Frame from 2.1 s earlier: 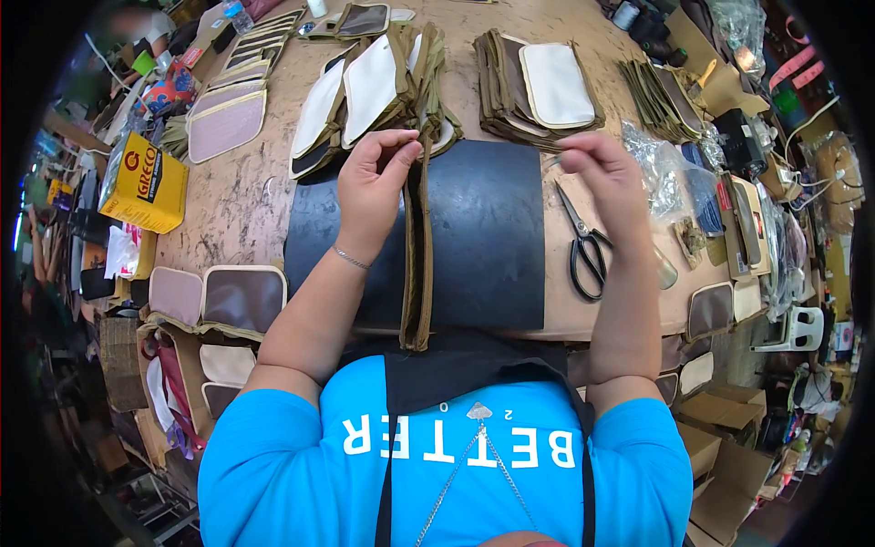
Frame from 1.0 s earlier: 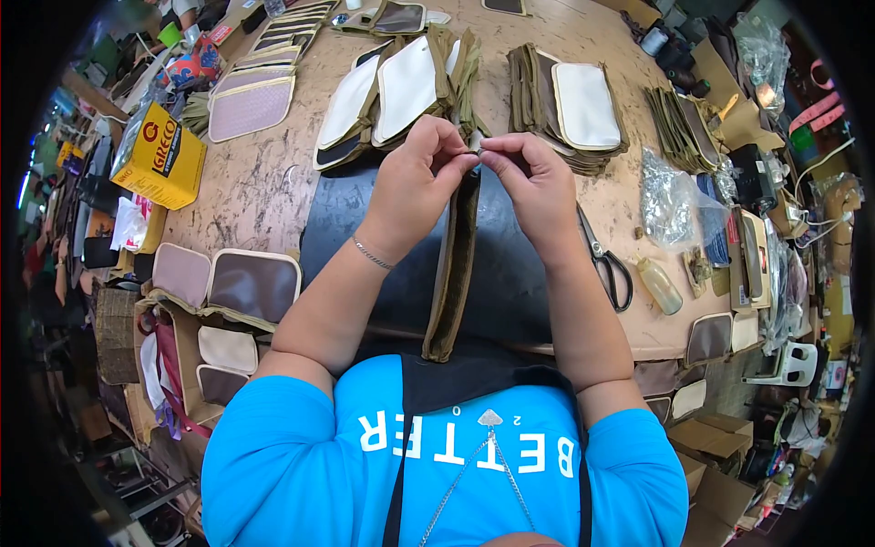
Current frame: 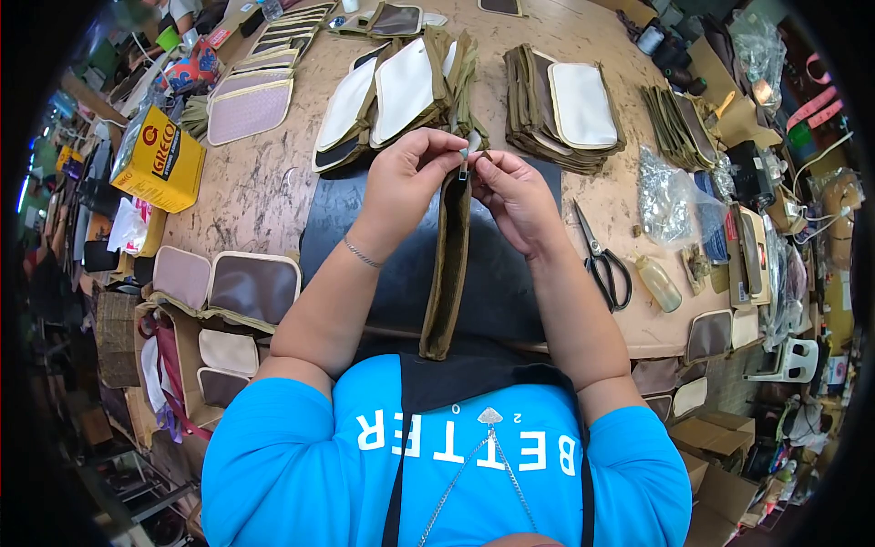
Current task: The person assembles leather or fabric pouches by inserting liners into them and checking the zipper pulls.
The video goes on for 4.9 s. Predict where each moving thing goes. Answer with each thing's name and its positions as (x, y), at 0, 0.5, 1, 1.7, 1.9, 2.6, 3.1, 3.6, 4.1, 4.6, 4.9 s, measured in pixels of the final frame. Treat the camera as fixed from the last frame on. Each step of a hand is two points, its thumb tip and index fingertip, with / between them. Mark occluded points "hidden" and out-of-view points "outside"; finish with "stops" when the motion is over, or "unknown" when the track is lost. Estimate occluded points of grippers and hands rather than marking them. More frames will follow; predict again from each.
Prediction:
left hand: (457, 158)/(461, 146) (459, 166)/(466, 156) (444, 165)/(452, 155) (445, 164)/(433, 156) (451, 164)/(443, 159) (442, 161)/(448, 149) (438, 168)/(456, 152) (443, 166)/(441, 155) (440, 164)/(424, 169) (435, 161)/(436, 150) (436, 156)/(443, 151)
right hand: (484, 159)/(472, 160) (481, 177)/(486, 176) (463, 174)/(470, 169) (462, 165)/(467, 143) (468, 166)/(468, 142) (469, 167)/(471, 144) (471, 166)/(480, 149) (472, 167)/(465, 153) (467, 172)/(462, 160) (453, 170)/(466, 150) (442, 166)/(445, 152)

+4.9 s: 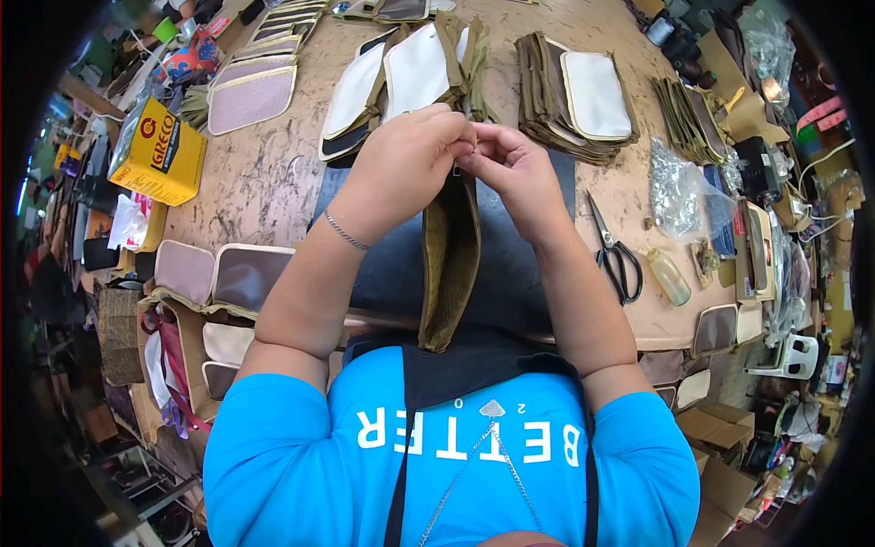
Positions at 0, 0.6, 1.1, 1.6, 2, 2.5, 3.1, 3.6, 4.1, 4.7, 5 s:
olive-edged zipper pouch: (450, 254) (460, 254) (473, 270) (467, 218) (348, 24) (397, 36) hidden hidden hidden hidden hidden
pink textured pouch: hidden hidden hidden hidden (591, 412) (591, 412) (612, 392) (600, 384) (706, 396) (662, 328) (652, 288)
brown leather pouch: hidden hidden hidden hidden (604, 368) (604, 368) (604, 368) (597, 359) (683, 374) (657, 318) (620, 258)
left hand: (457, 146)/(464, 140) (478, 150)/(475, 141) (483, 155)/(468, 166) (440, 102)/(441, 130) outside (427, 22)/(413, 21) (552, 196)/(559, 190) (540, 208)/(545, 206) (622, 303)/(625, 298) (660, 286)/(665, 328) (627, 271)/(631, 251)
right hand: (461, 156)/(463, 142) (469, 176)/(473, 167) (487, 190)/(502, 174) (485, 268)/(490, 264) (655, 298)/(672, 275) (610, 423)/(603, 436) (613, 400)/(616, 402) (598, 387)/(600, 386) (687, 408)/(684, 384) (661, 344)/(646, 321) (664, 302)/(668, 269)

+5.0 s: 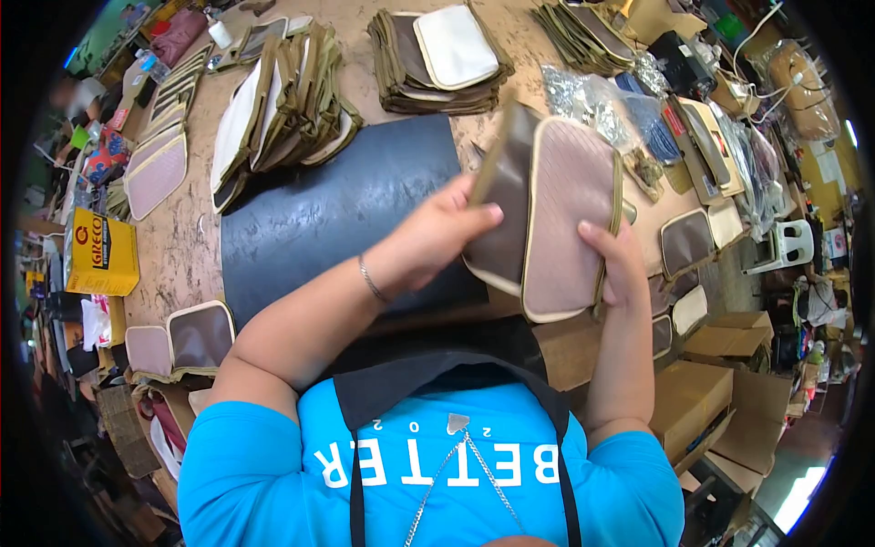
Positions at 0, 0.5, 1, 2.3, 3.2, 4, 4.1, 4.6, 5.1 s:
pink textured pouch: (571, 219) outside (450, 39) (458, 38) (458, 38) (458, 38) (458, 38) hidden hidden
brown leather pouch: (506, 198) (407, 49) (408, 52) (403, 48) (403, 48) hidden hidden hidden hidden
dark brown leather pouch: (660, 335) hidden hidden (679, 335) (754, 328) (537, 21) outside (452, 35) (452, 35)
pink textured pouch: (659, 295) (659, 295) (659, 295) (659, 295) (702, 347) (415, 48) (415, 49) (410, 46) (406, 45)
left hand: (507, 209)/(514, 185) (396, 66)/(383, 58) (409, 42)/(410, 45) (480, 169)/(485, 150) (555, 229)/(564, 206) (396, 52)/(376, 27) (391, 59)/(372, 36) (409, 38)/(380, 24) (539, 251)/(570, 250)
right hand: (585, 230)/(586, 191) outside (468, 32)/(478, 4) (674, 344)/(676, 342) (736, 351)/(739, 334) (564, 23)/(569, 7) outside (507, 31)/(515, 10) (693, 293)/(703, 296)

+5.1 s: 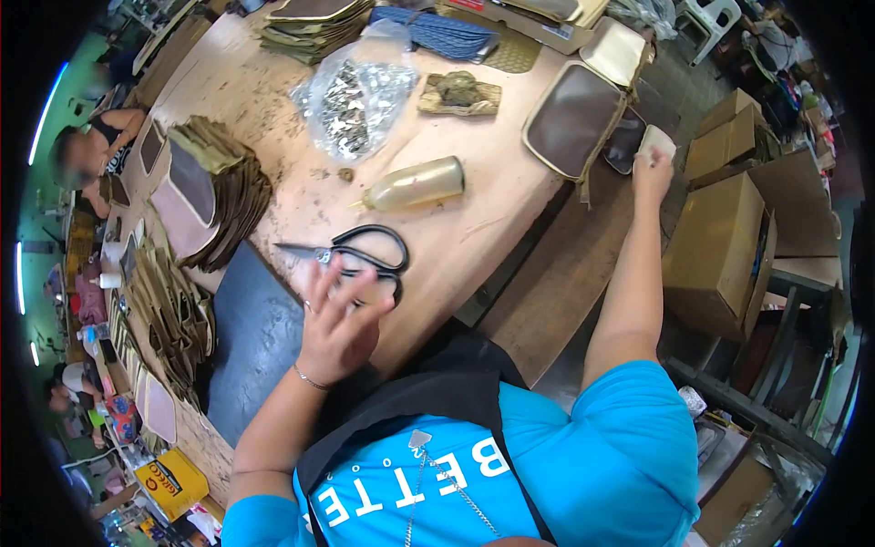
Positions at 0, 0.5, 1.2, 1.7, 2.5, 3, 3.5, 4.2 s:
dark brown leather pouch: (623, 141) (623, 137) (624, 138) (632, 136) (549, 317) (213, 306) (253, 315) (248, 322)
white and pink pouch: (658, 145) (658, 145) (658, 145) (655, 162) (577, 374) (349, 330) (367, 297) (110, 194)
left hand: (367, 314)/(385, 297) (374, 306)/(393, 295) (376, 309)/(389, 293) (370, 303)/(388, 284) (514, 371)/(510, 300) (176, 311)/(183, 286) (236, 332)/(232, 301) (235, 342)/(230, 302)
right hand: (636, 152)/(652, 145) (623, 166)/(631, 167) (620, 162)/(619, 169) (628, 164)/(625, 164) (610, 300)/(606, 292) (505, 250)/(514, 209) (432, 269)/(433, 227) (145, 182)/(123, 203)

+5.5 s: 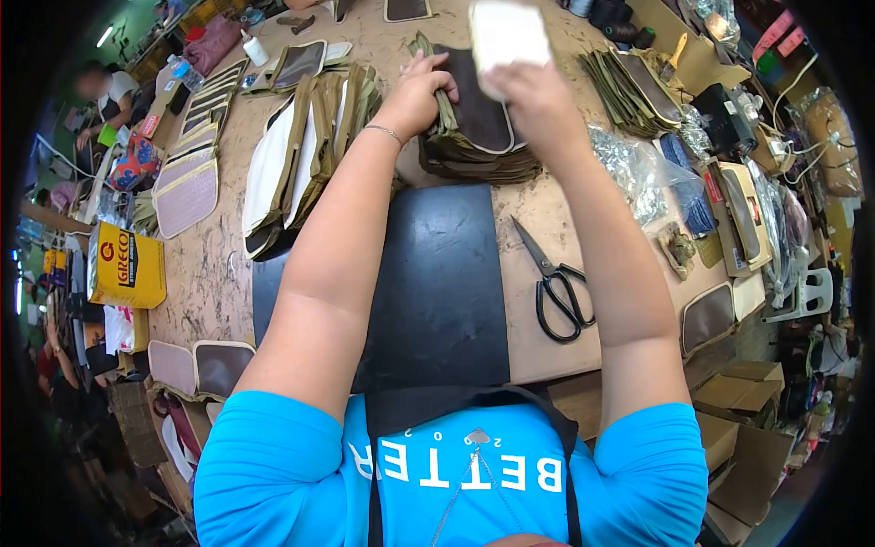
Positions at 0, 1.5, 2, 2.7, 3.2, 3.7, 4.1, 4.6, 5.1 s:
dark brown leather pouch: (472, 103) (454, 98) (454, 98) (454, 98) (454, 98) (454, 98) hidden hidden hidden
white and pink pouch: (510, 44) (499, 78) (507, 91) stops
brown and black pouch: (707, 316) (707, 316) (707, 316) (709, 313) (716, 324) (600, 218) (470, 48) (461, 93) (457, 87)
white pouch with cream trim: (746, 295) (746, 295) (746, 295) (746, 295) (746, 295) (746, 295) (746, 295) (746, 291) (803, 271)
left hand: (421, 94)/(447, 92) (462, 348)/(462, 330) (459, 345)/(461, 331) (462, 342)/(467, 330) (463, 341)/(468, 329) (600, 260)/(577, 206) (454, 38)/(442, 24) (454, 82)/(441, 73) (430, 69)/(413, 40)
right hand: (513, 91)/(489, 77) (520, 129)/(500, 107) (607, 195)/(618, 166) (710, 319)/(706, 328) (719, 329)/(711, 330) (536, 347)/(563, 273) (731, 276)/(735, 262) (738, 299)/(733, 311) (799, 296)/(809, 275)

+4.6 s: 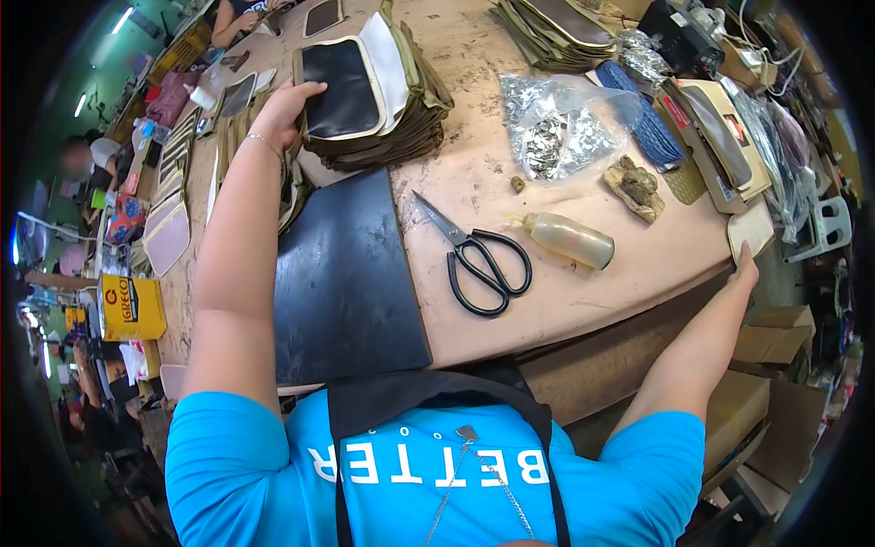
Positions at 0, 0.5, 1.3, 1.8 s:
brown and black pouch: (339, 89) (332, 86) (287, 107) hidden
white pouch with cream trim: (749, 228) (800, 180) (360, 67) (360, 67)
left hand: (323, 83)/(318, 78) (297, 81)/(289, 59) (286, 117)/(264, 84) (197, 380)/(186, 358)
right hand: (741, 238)/(740, 254) (802, 217)/(812, 187) (385, 70)/(380, 26) (324, 308)/(309, 285)

